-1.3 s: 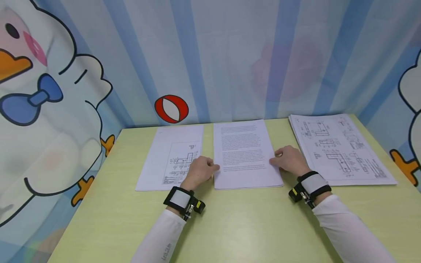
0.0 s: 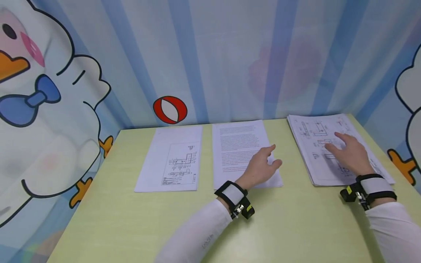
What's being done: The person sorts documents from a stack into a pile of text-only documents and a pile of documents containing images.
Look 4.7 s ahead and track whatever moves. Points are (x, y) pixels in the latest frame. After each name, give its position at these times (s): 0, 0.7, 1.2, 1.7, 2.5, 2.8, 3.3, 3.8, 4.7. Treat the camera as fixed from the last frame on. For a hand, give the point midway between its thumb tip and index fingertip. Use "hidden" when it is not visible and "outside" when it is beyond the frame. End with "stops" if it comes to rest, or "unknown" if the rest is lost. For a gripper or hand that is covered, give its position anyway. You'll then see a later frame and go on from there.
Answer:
technical drawing sheet: (335, 147) (335, 147) (335, 147) (333, 147) (327, 147) (325, 141) (314, 135) (293, 131) (228, 130)
left hand: (273, 151) (297, 166) (303, 168) (303, 168) (298, 168) (295, 163) (284, 157) (259, 149) (201, 151)
right hand: (322, 137) (344, 148) (342, 150) (340, 151) (335, 151) (333, 144) (336, 135) (310, 136) (252, 139)

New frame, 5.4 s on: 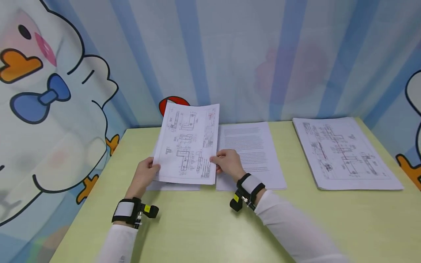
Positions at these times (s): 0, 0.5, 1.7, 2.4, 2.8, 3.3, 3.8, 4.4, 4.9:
technical drawing sheet: (188, 143) (178, 153) (177, 157) stops
left hand: (163, 160) (152, 167) (153, 162) (195, 147) (223, 141) (255, 145) (281, 154) (298, 166) (309, 170)
right hand: (212, 156) (203, 162) (204, 163) (236, 147) (265, 137) (300, 134) (324, 140) (343, 149) (346, 154)

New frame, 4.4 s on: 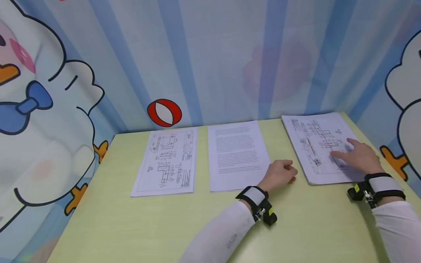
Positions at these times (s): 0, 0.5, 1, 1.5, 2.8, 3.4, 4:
technical drawing sheet with red lines: (328, 147) (328, 147) (323, 146) (320, 146) (278, 127) (241, 121) (199, 134)
left hand: (289, 163) (299, 167) (301, 169) (295, 168) (250, 153) (213, 145) (175, 155)
right hand: (331, 144) (334, 148) (331, 150) (326, 146) (299, 137) (263, 134) (224, 147)

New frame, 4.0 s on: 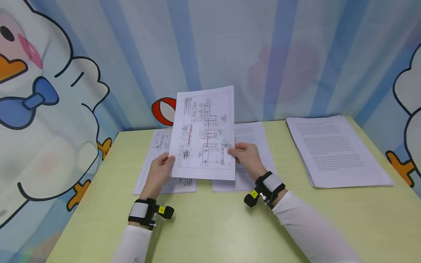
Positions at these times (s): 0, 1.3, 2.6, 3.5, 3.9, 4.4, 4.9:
technical drawing sheet with red lines: (203, 134) (171, 158) stops
left hand: (178, 155) (145, 171) (166, 152) (224, 143) (246, 145) (274, 158) (296, 169)
right hand: (227, 147) (196, 161) (211, 146) (262, 132) (287, 132) (316, 140) (335, 149)

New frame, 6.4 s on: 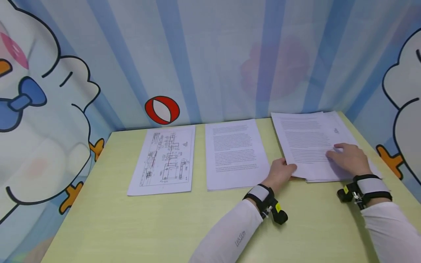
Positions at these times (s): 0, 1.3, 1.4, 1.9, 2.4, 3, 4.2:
text-only sheet: (312, 145) (274, 124) (270, 124) (250, 128) (237, 143) (237, 152) (235, 152)
left hand: (291, 161) (252, 150) (247, 150) (228, 153) (212, 162) (209, 166) (232, 144)
right hand: (323, 149) (290, 135) (286, 135) (269, 138) (257, 151) (259, 153) (283, 136)

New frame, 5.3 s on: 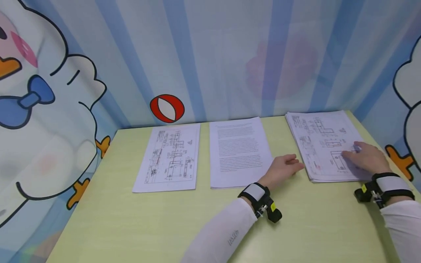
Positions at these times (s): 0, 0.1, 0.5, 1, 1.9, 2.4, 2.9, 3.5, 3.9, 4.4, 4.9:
technical drawing sheet with red stamp: (332, 145) (332, 145) (332, 145) (330, 144) (322, 144) (313, 136) (296, 121) (255, 120) (225, 121) (197, 134) (173, 148)
left hand: (294, 157) (298, 160) (299, 161) (299, 161) (295, 159) (287, 154) (268, 144) (227, 145) (200, 147) (170, 153) (149, 165)
right hand: (340, 147) (340, 148) (340, 149) (337, 150) (331, 150) (327, 144) (312, 136) (273, 137) (246, 141) (221, 150) (201, 161)

